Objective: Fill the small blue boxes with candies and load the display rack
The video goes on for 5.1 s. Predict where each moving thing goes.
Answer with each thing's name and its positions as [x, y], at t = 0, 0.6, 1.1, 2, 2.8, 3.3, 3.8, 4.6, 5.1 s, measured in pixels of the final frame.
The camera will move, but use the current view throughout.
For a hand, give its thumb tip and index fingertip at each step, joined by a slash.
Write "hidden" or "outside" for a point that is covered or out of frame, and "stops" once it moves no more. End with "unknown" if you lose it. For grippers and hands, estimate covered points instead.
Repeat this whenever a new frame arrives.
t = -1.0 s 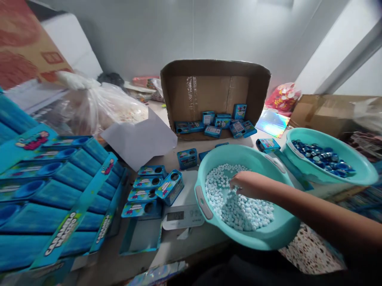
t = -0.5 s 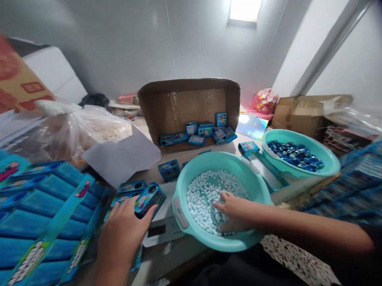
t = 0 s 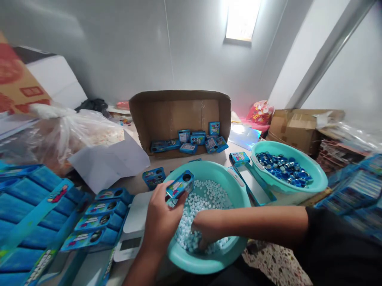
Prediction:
small blue candy box: [180, 186] [192, 194] [190, 197] [183, 197] [187, 192] [120, 202] [134, 211] stops
left hand: [183, 192]/[175, 184] [192, 199]/[192, 190] [192, 202]/[193, 191] [189, 199]/[188, 191] [189, 197]/[186, 187] [126, 203]/[109, 193] [115, 220]/[105, 208] [86, 248]/[92, 240] [131, 219]/[122, 207]
right hand: [201, 256]/[196, 237] [206, 193]/[202, 184] unknown

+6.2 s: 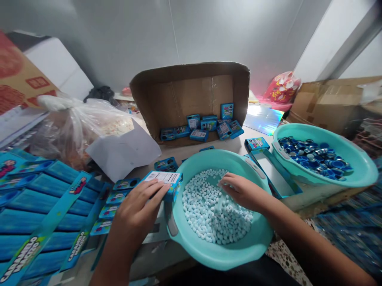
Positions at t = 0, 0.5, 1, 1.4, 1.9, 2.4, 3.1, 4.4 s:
small blue candy box: [163, 184] [153, 190] [154, 191] [156, 190] [156, 190] [156, 190] [156, 190] [172, 200]
left hand: [157, 198]/[169, 187] [150, 196]/[140, 186] [150, 198]/[149, 192] [134, 195]/[135, 193] [132, 194]/[137, 192] [133, 194]/[136, 193] [154, 195]/[145, 176] [178, 206]/[166, 191]
right hand: [222, 185]/[221, 192] [222, 186]/[224, 195] [224, 189]/[224, 197] [229, 204]/[224, 202] [242, 218]/[235, 212] [243, 217]/[238, 210] [241, 216]/[234, 208] [220, 201]/[213, 184]

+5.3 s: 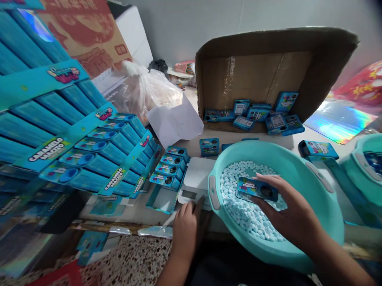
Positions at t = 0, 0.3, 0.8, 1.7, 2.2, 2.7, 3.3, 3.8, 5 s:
small blue candy box: [257, 190] [261, 188] [259, 192] [190, 161] [191, 161] [192, 164] stops
left hand: [202, 211]/[202, 198] [203, 211]/[203, 198] [200, 211]/[200, 204] [191, 169]/[186, 150] [191, 164]/[186, 151] [191, 166]/[188, 154] [194, 170]/[191, 152] [187, 158]/[188, 151] [188, 158]/[190, 155]
right hand: [255, 195]/[253, 177] [258, 191]/[258, 175] [255, 195]/[255, 177] [244, 209]/[246, 172] [242, 226]/[234, 212] [249, 225]/[239, 219] [255, 224]/[244, 220] [254, 225]/[245, 221] [249, 224]/[248, 221]

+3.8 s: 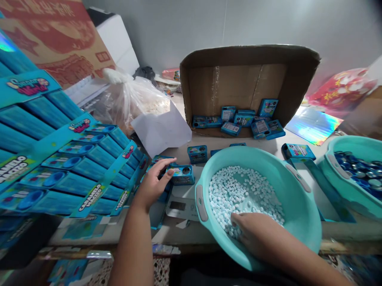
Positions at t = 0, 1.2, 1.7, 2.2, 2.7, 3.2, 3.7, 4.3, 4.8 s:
small blue candy box: [181, 174] [181, 174] [181, 173] [204, 178] [176, 176] [179, 177] stops
left hand: [174, 168]/[176, 160] [175, 168]/[178, 164] [188, 176]/[182, 159] [196, 178]/[210, 168] [179, 181]/[173, 168] [167, 168]/[168, 163] [168, 166]/[170, 165] stops
right hand: [244, 232]/[235, 229] [239, 232]/[239, 228] [238, 232]/[236, 226] [236, 231]/[231, 224] [237, 233]/[232, 226] [236, 233]/[233, 228] [240, 230]/[236, 231] stops

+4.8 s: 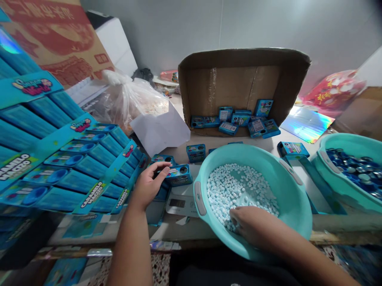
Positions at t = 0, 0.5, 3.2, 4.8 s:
left hand: [169, 166]/[170, 165] [169, 166]/[170, 165] [119, 176]/[108, 175] [132, 171]/[131, 169]
right hand: [238, 223]/[235, 225] [236, 227]/[228, 210] [231, 195]/[234, 197] [238, 206]/[228, 187]

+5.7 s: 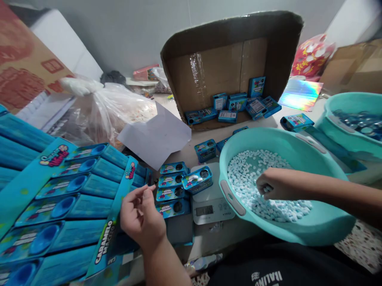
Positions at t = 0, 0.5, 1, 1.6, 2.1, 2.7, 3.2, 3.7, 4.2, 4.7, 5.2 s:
pinch of pale blue candies: [267, 189] [206, 164] [201, 175] [199, 175] hidden hidden hidden hidden hidden hidden hidden
left hand: [149, 189]/[146, 187] [157, 187]/[156, 187] [169, 190]/[168, 189] [195, 182]/[196, 175] [205, 172]/[199, 165] [143, 185]/[129, 183] [151, 210]/[149, 204] [157, 206]/[158, 201] [157, 206]/[159, 200] stops
right hand: [270, 193]/[269, 198] [206, 174]/[206, 174] [204, 179]/[202, 181] [275, 169]/[269, 173] [272, 170]/[270, 175] [269, 187]/[262, 181] [282, 207]/[268, 196] [284, 205]/[272, 199] [279, 197]/[278, 200] [276, 191]/[278, 194] [235, 165]/[237, 168]

